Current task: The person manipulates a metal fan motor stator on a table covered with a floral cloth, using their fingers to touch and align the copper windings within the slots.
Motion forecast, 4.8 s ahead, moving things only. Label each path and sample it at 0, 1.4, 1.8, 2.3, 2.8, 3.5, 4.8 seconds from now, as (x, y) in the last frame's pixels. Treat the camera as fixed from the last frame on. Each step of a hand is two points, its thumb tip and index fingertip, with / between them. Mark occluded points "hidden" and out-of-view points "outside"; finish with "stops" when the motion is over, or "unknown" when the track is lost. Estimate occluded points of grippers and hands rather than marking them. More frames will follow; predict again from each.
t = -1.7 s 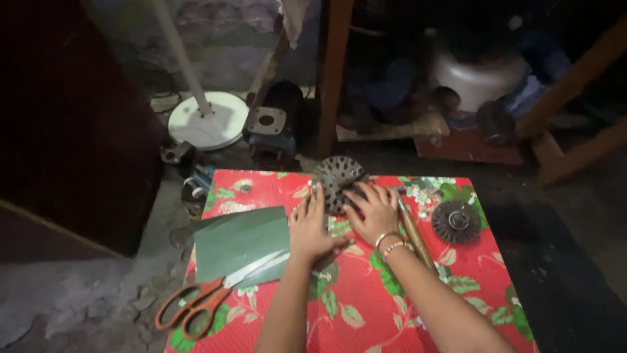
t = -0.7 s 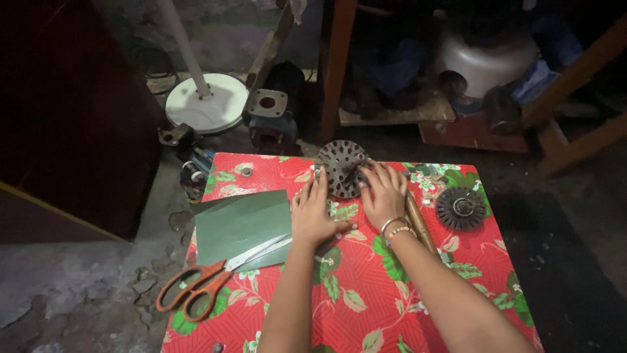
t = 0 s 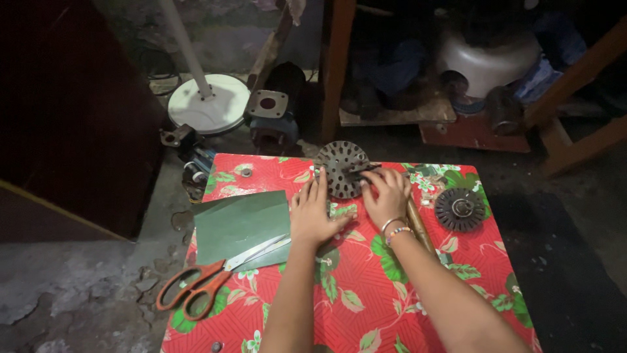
dark folded sandpaper strip: (359, 174) (356, 171) (356, 173) (356, 172) (348, 175) (346, 172) (351, 174)
left hand: (355, 219)/(319, 169) (332, 199)/(319, 169) (332, 201)/(317, 169) (338, 202)/(319, 168) (347, 205)/(317, 168) stops
right hand: (362, 184)/(363, 174) (354, 191)/(351, 181) (357, 188)/(353, 180) (355, 189)/(351, 176) (349, 200)/(345, 185) (351, 191)/(345, 181) (364, 191)/(354, 175)

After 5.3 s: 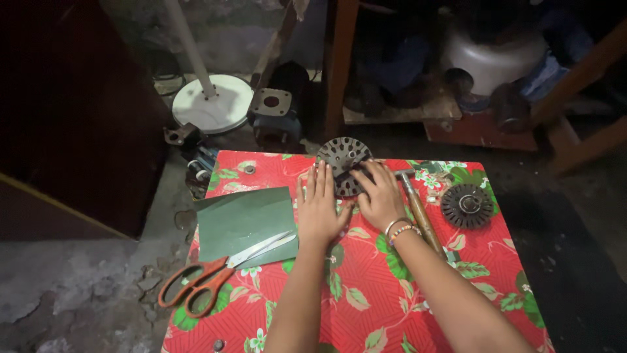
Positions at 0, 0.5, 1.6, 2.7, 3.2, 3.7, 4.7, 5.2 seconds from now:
dark folded sandpaper strip: (351, 173) (358, 171) (354, 183) (355, 185) (357, 182) (360, 177) (357, 180) (361, 187)
left hand: (352, 203)/(325, 165) (354, 198)/(321, 161) (333, 188)/(312, 166) stops
right hand: (362, 193)/(354, 171) (364, 193)/(357, 177) (351, 201)/(352, 186) (353, 192)/(355, 184) (355, 190)/(358, 182) (354, 190)/(357, 179) (357, 190)/(358, 176) (364, 189)/(361, 182)

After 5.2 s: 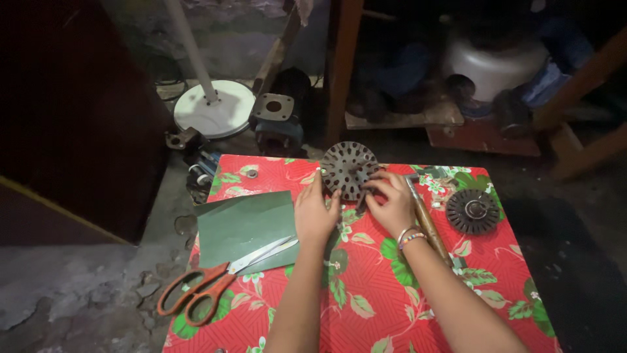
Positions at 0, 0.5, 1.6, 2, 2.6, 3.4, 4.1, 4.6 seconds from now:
dark folded sandpaper strip: (366, 192) (359, 185) (362, 178) (358, 176) (356, 174) (350, 172) (359, 176) (368, 179)
right hand: (370, 194)/(367, 187) (364, 186)/(369, 179) (355, 180)/(367, 171) (352, 178)/(370, 167) (349, 175)/(364, 170) (349, 175)/(361, 176) (365, 174)/(370, 173) (361, 178)/(366, 174)

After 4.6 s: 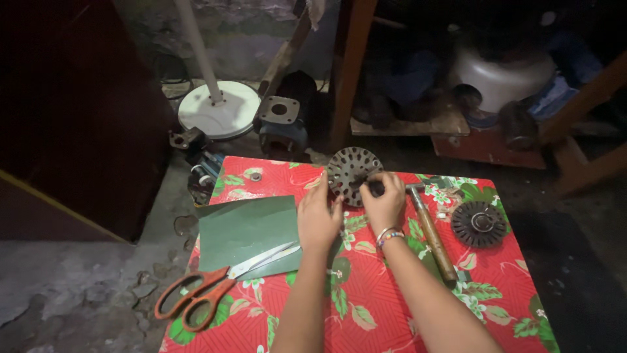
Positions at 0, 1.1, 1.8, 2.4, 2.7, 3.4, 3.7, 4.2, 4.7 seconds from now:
dark folded sandpaper strip: (372, 185) (352, 182) (356, 185) (369, 184) (372, 186) (373, 185) (374, 185) (374, 185) (370, 183)
left hand: (340, 198)/(322, 172) (325, 189)/(312, 170) (348, 197)/(323, 173) (350, 205)/(327, 168) (355, 200)/(326, 170) (345, 202)/(324, 177) stops
right hand: (365, 184)/(371, 181) (368, 186)/(365, 184) (370, 188)/(366, 181) (373, 184)/(372, 178) (363, 181)/(372, 178) (370, 187)/(371, 174) (376, 185)/(371, 174) (378, 189)/(369, 181) (363, 187)/(374, 173)

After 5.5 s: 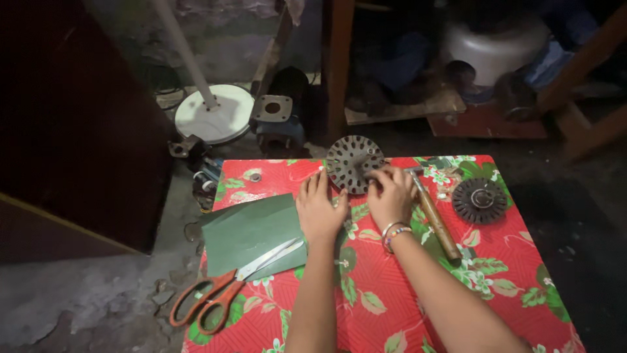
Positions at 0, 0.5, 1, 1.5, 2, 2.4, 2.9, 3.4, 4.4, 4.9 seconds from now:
dark folded sandpaper strip: (372, 181) (363, 182) (360, 184) (368, 177) (356, 177) (360, 173) (358, 175) (353, 176) (361, 173) (360, 171)
left hand: (345, 192)/(322, 169) (346, 193)/(324, 170) (349, 195)/(325, 173) (350, 195)/(326, 172) (346, 191)/(330, 175) (337, 198)/(326, 172) (340, 199)/(322, 167) (334, 198)/(320, 159) (336, 200)/(335, 162) (334, 198)/(333, 162)

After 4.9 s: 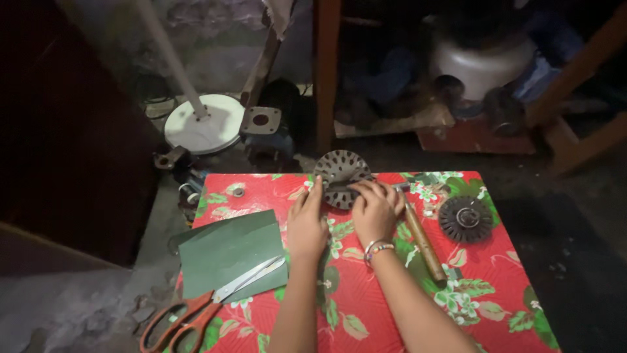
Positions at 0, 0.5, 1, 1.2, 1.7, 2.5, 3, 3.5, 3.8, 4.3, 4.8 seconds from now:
dark folded sandpaper strip: (346, 186) (340, 190) (335, 192) (324, 198) (336, 199) (357, 202) (353, 189) (345, 193) (341, 204) (344, 195) (348, 195)
right hand: (354, 202)/(343, 191) (354, 202)/(343, 193) (351, 200)/(345, 191) (353, 201)/(345, 192) (353, 198)/(360, 180) (350, 201)/(352, 196) (352, 202)/(344, 191) (349, 206)/(341, 198) (346, 202)/(342, 196) (349, 205)/(344, 195) (351, 202)/(347, 192)

